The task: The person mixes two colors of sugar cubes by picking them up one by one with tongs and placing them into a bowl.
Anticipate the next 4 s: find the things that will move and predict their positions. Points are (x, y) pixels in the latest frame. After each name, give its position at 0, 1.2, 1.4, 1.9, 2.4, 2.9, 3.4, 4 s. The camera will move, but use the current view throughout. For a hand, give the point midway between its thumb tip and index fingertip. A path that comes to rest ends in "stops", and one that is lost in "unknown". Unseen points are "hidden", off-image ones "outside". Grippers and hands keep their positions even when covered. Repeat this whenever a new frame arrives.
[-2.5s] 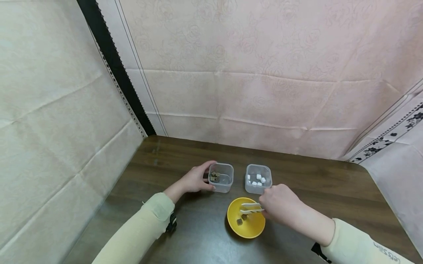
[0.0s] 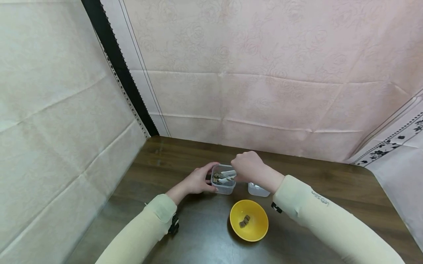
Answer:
white tongs: (227, 176) (225, 179) (225, 178) (223, 179) (222, 179) (224, 176) (231, 174) (241, 178)
right hand: (236, 175) (233, 177) (232, 176) (228, 175) (227, 175) (232, 176) (241, 177) (255, 183)

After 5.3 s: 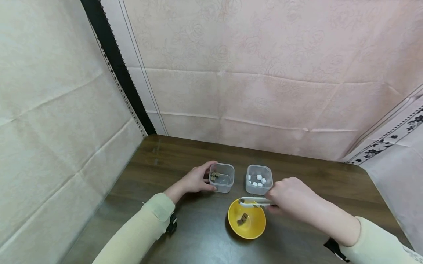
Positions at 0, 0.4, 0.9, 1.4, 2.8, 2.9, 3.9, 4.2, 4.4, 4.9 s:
white tongs: (256, 202) (253, 206) (250, 209) (251, 201) (231, 171) (229, 173) (223, 178) (222, 179) (222, 179) (226, 174)
brown sugar cube: (243, 201) (242, 205) (241, 209) (240, 217) stops
right hand: (271, 207) (266, 210) (263, 211) (264, 207) (241, 172) (239, 173) (229, 176) (227, 177) (227, 177) (235, 175)

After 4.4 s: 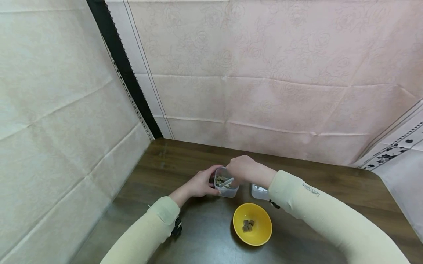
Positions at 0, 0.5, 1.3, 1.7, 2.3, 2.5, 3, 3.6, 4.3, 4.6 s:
white tongs: (227, 183) (231, 178) (244, 177) (251, 178) (256, 181) (258, 183) (264, 200) (266, 214) (265, 219) (263, 218)
brown sugar cube: hidden (222, 180) (232, 178) (238, 179) (242, 181) (244, 182) (249, 200) (254, 215) (258, 219) (254, 221)
right hand: (232, 181) (240, 179) (255, 181) (260, 182) (267, 185) (270, 188) (279, 206) (280, 218) (278, 220) (277, 220)

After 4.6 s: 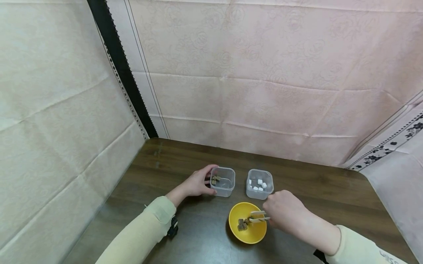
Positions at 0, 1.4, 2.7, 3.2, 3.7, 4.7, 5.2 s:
white tongs: (259, 216) (234, 174) (223, 177) stops
right hand: (272, 218) (246, 178) (230, 176) (229, 177) (231, 177) (227, 175) (230, 176)

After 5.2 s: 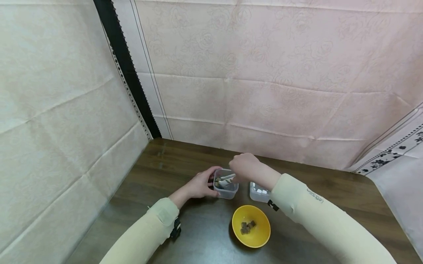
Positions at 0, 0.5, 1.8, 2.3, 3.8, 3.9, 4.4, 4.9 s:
white tongs: (227, 179) (233, 177) (266, 197) (269, 211) (264, 220) (264, 220) (261, 207) (250, 189)
brown sugar cube: (219, 180) (222, 178) (251, 197) (255, 211) (258, 220) stops
right hand: (234, 178) (243, 180) (283, 203) (283, 216) (275, 220) (275, 220) (274, 211) (263, 193)

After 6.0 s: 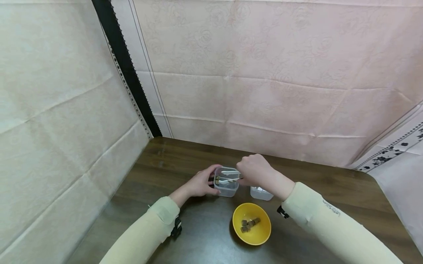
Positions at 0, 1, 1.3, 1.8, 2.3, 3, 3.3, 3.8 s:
white tongs: (230, 177) (225, 179) (225, 180) (224, 180) (224, 180) (230, 177) (235, 177) (245, 177)
brown sugar cube: hidden hidden hidden hidden (218, 181) (220, 180) (223, 178) (231, 178)
right hand: (240, 179) (232, 178) (232, 179) (230, 178) (230, 180) (241, 180) (246, 181) (258, 182)

